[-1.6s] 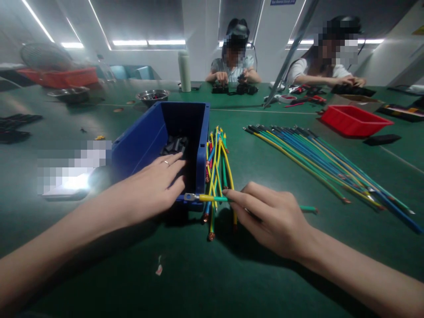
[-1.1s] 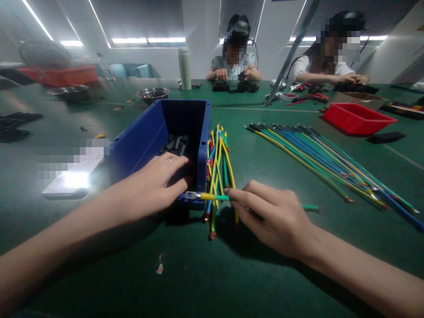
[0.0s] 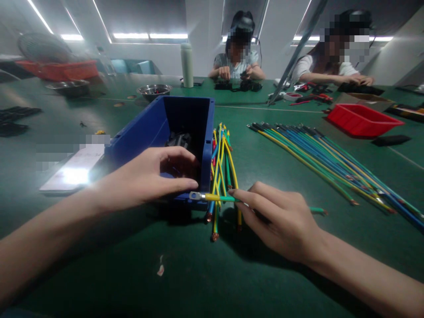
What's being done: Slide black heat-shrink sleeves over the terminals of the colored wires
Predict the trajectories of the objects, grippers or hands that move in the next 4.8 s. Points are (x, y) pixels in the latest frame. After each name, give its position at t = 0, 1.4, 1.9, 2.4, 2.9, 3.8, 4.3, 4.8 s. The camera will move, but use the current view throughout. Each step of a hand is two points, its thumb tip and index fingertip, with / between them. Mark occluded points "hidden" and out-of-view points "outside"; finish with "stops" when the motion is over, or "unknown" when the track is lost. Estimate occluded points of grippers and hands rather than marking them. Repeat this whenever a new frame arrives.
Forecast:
green-yellow wire with ring terminal: (232, 200) (246, 187) (246, 188) (246, 189) (245, 192) (246, 196) (244, 195) (243, 195)
black heat-shrink sleeve: hidden hidden hidden hidden (212, 188) (223, 195) stops
left hand: (201, 184)/(199, 171) (196, 184)/(218, 175) (199, 185)/(220, 178) (208, 177)/(211, 178) (207, 193)/(212, 169) (211, 194)/(216, 188) (210, 196)/(214, 187) (209, 196)/(213, 187)
right hand: (242, 201)/(232, 196) (254, 189)/(243, 182) (253, 189)/(242, 183) (257, 191)/(243, 186) (253, 193)/(241, 187) (249, 196)/(236, 190) (253, 196)/(237, 192) (252, 195)/(239, 192)

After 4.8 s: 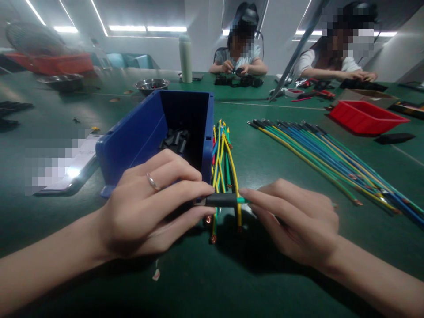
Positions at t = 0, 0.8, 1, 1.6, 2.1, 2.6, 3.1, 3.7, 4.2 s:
green-yellow wire with ring terminal: (244, 201) (247, 199) (248, 201) (245, 204) (243, 204) (242, 204) (243, 205) (239, 204) (237, 205)
left hand: (206, 202)/(210, 192) (192, 192)/(196, 198) (193, 194)/(197, 195) (194, 198)/(202, 200) (193, 199)/(208, 206) (192, 200)/(207, 208) (194, 196)/(202, 208) (193, 198)/(200, 210) (195, 199)/(198, 210)
right hand: (255, 199)/(240, 196) (252, 197)/(243, 196) (252, 200)/(245, 199) (252, 205)/(238, 201) (256, 206)/(234, 198) (254, 205)/(232, 197) (250, 206)/(229, 196) (249, 206)/(230, 198) (249, 207)/(231, 201)

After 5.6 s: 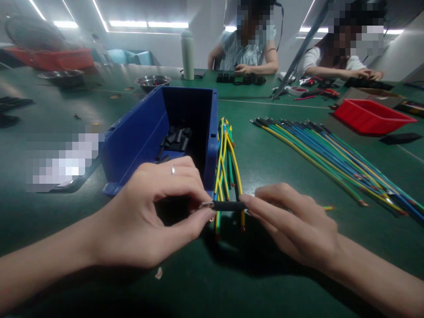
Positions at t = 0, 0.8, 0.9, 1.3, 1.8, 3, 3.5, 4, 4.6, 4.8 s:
green-yellow wire with ring terminal: hidden hidden hidden hidden (267, 182) (271, 168) (279, 155) (287, 142) (290, 148) (306, 157)
black heat-shrink sleeve: (228, 206) (215, 186) (214, 185) (209, 183) (218, 156) (240, 142) (243, 135) (258, 125) stops
left hand: (212, 201)/(208, 219) (194, 173)/(192, 194) (192, 170)/(190, 191) (187, 167)/(180, 194) (175, 154)/(185, 172) (231, 244)/(227, 242) (248, 293)/(252, 262) (244, 296)/(252, 261) (239, 295)/(247, 278) (237, 293)/(248, 277)
right hand: (261, 204)/(238, 202) (259, 200)/(248, 193) (261, 200)/(248, 193) (261, 199)/(246, 190) (273, 187)/(258, 186) (278, 178)/(275, 169) (285, 163)/(281, 164) (283, 157)/(284, 152) (282, 155)/(278, 149) (263, 169)/(250, 162)

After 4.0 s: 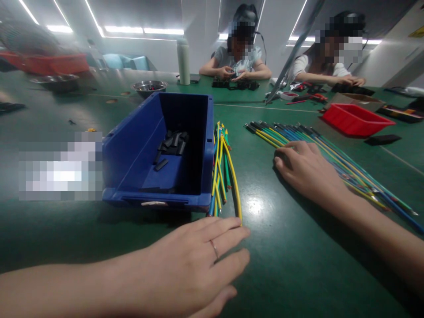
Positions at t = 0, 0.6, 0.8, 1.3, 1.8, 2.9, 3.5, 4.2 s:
green-yellow wire with ring terminal: (278, 146) (281, 150) (297, 160) stops
yellow-green wire with ring terminal: (235, 177) (235, 177) (235, 177) (234, 178) (242, 177) (249, 179) (247, 179) (250, 172)
left hand: (241, 292)/(248, 258) (237, 291)/(244, 275) (234, 289)/(244, 274) (231, 288)/(243, 275) (227, 294)/(244, 274) (230, 293)/(246, 277) (230, 292)/(245, 276) (233, 291)/(248, 275)
right hand: (275, 159)/(276, 154) (274, 157)/(271, 152) (257, 171)/(245, 165) (242, 190)/(231, 191) (238, 193)/(253, 200) (243, 200)/(234, 185) (249, 188)/(237, 187) (257, 186)/(244, 184)

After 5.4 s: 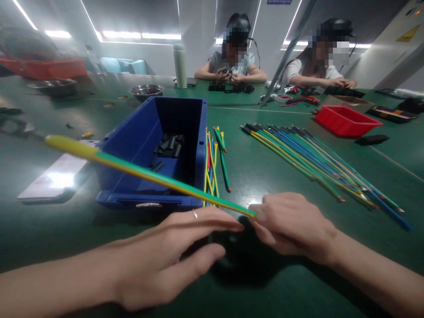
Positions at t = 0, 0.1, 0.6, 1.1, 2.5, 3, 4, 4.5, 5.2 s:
yellow-green wire with ring terminal: (166, 181) (146, 217) (140, 255) (113, 279) (238, 215) (238, 215) (236, 220) stops
left hand: (221, 252)/(243, 233) (221, 251)/(242, 221) (219, 245)/(228, 224) (201, 288)/(225, 236) (218, 228)/(215, 220) (167, 155)/(174, 153) (175, 168)/(170, 180) (178, 174)/(171, 191) (191, 193)/(180, 195)
right hand: (256, 216)/(247, 237) (255, 232)/(238, 239) (249, 228)/(222, 215) (233, 220)/(223, 231) (251, 218)/(229, 210) (246, 212)/(234, 212) (240, 215)/(232, 221) (239, 218)/(232, 224) (239, 217)/(232, 220)

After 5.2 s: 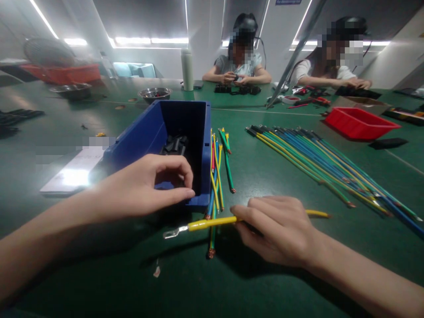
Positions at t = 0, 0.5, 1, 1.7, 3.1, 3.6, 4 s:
yellow-green wire with ring terminal: (236, 220) (251, 193) (257, 182) (256, 183) (247, 191) stops
black heat-shrink sleeve: hidden (189, 182) (185, 171) (188, 176) (202, 186) stops
left hand: (195, 191)/(184, 192) (188, 187)/(196, 177) (187, 174)/(193, 167) (192, 176)/(197, 173) (197, 191)/(193, 187) (197, 190)/(192, 186) (196, 190)/(192, 181)
right hand: (239, 214)/(232, 218) (248, 191)/(244, 190) (250, 179)/(246, 180) (250, 180)/(244, 181) (245, 186)/(236, 184) stops

